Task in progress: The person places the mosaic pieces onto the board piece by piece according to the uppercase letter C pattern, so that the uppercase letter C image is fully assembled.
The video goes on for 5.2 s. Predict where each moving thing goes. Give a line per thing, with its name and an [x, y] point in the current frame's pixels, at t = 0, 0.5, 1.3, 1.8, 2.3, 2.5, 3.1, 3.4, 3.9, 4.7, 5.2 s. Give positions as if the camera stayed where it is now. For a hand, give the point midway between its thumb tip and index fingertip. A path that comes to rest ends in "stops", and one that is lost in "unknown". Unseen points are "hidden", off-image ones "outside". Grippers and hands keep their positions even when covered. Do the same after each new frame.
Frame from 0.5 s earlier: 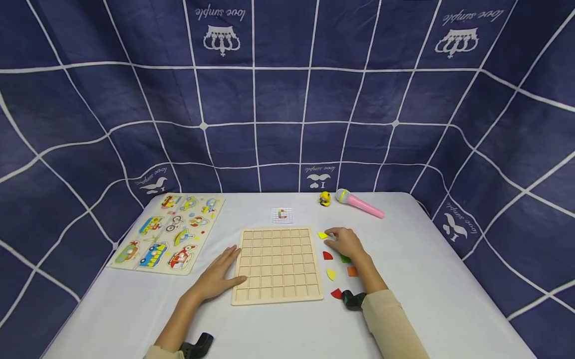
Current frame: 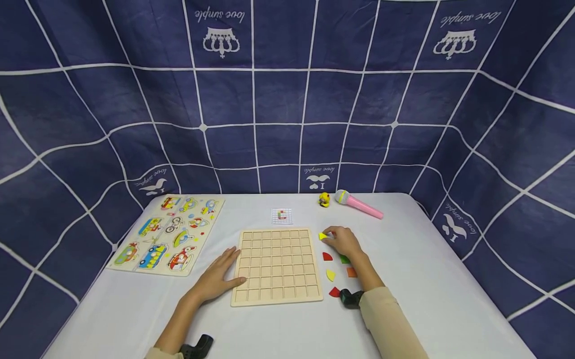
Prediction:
yellow quarter-circle mosaic piece: [323, 236] [301, 224] [285, 239] stops
red square mosaic piece: [336, 232] [336, 232] [336, 232] [336, 232] [336, 232] [336, 232] [336, 231] [330, 228] [290, 224] [275, 241] [275, 241]
right hand: [320, 239] [298, 227] [281, 243] [281, 243] [315, 224] [328, 224] [336, 235] [330, 231] [288, 226] [272, 244] [279, 243]

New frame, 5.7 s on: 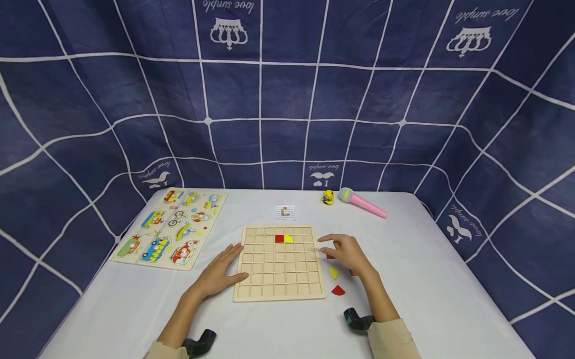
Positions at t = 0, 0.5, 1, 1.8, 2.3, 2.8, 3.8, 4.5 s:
yellow quarter-circle mosaic piece: [333, 273] [333, 273] [334, 270] [314, 248] [281, 226] [270, 237] stops
right hand: [317, 249] [331, 274] [330, 277] [312, 252] [276, 229] [266, 239] [270, 240] [335, 235]

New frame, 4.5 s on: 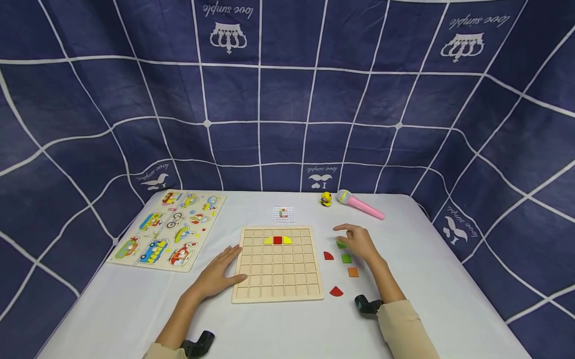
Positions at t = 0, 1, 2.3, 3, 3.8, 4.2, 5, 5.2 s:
green square mosaic piece: [341, 244] [328, 237] [268, 249] stops
green square mosaic piece: [346, 258] [346, 258] [346, 258] [346, 258] [346, 258] [346, 258] [334, 243] [320, 243]
right hand: [333, 236] [328, 241] [264, 251] [267, 249] [329, 246] [348, 259] [335, 247] [320, 246]

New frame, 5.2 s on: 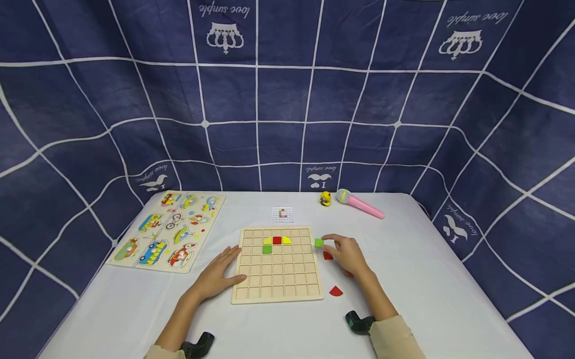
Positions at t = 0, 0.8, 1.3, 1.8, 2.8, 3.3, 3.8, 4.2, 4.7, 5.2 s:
green square mosaic piece: [319, 242] [268, 257] stops
red quarter-circle mosaic piece: [336, 291] [336, 291] [336, 291] [336, 291] [335, 291] [333, 273] [332, 271] [329, 269] [285, 263] [266, 268]
right hand: [319, 246] [265, 259] [263, 262] [269, 258] [332, 291] [332, 280] [332, 278] [329, 276] [284, 268] [264, 272]

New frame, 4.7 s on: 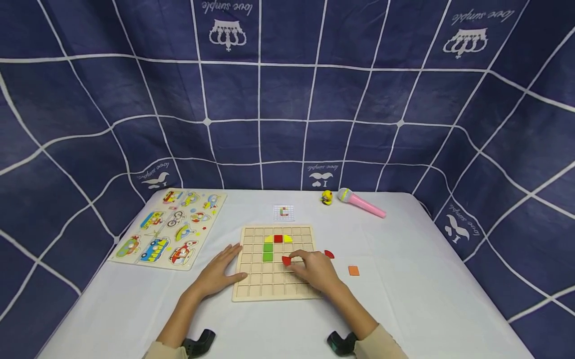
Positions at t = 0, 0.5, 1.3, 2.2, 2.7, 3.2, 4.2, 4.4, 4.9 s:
red quarter-circle mosaic piece: [287, 261] [268, 267] stops
orange square mosaic piece: [353, 270] [353, 270] [353, 270] [354, 270] [346, 268] [310, 266] [279, 265] stops
right hand: [285, 267] [265, 270] [271, 269] [353, 274] [346, 273] [308, 270] [275, 270] [276, 269] [311, 258]

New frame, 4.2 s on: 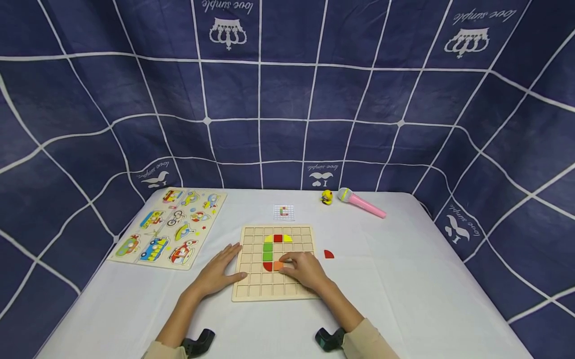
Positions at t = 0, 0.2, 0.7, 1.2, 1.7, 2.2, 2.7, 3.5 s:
right hand: [275, 270] [276, 269] [311, 258] [327, 256] [322, 255] [328, 257] [329, 257] [317, 256]

